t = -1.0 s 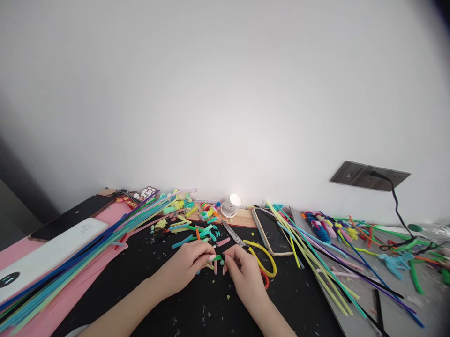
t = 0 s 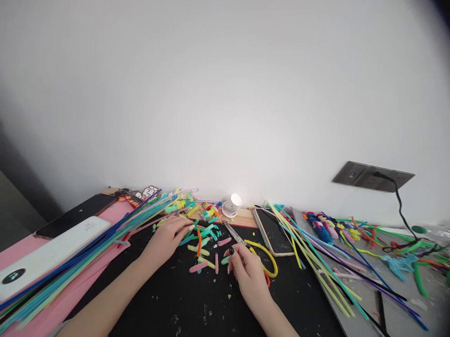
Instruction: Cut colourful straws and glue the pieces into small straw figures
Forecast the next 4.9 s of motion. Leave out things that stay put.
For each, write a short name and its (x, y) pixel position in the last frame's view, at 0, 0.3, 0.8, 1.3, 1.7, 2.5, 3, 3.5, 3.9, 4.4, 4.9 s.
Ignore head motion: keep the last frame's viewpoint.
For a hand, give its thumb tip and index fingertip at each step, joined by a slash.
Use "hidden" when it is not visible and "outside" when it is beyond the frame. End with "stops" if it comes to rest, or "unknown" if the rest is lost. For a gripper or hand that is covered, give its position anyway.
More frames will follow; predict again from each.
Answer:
short pale yellow-green straw piece: hidden hidden hidden hidden (185, 249) (183, 255) (183, 255) (183, 255) (188, 255) (193, 247) (202, 245)
left hand: (190, 225)/(194, 225) (177, 220)/(187, 216) (180, 220)/(182, 221) (181, 222)/(187, 218) (182, 221)/(185, 220) (176, 226)/(182, 226) (186, 226)/(190, 222) (179, 226)/(183, 223) (190, 250)/(185, 255) (195, 246)/(193, 253) (198, 246)/(194, 248)
right hand: (233, 251)/(227, 260) (233, 250)/(227, 263) (233, 251)/(227, 268) stops

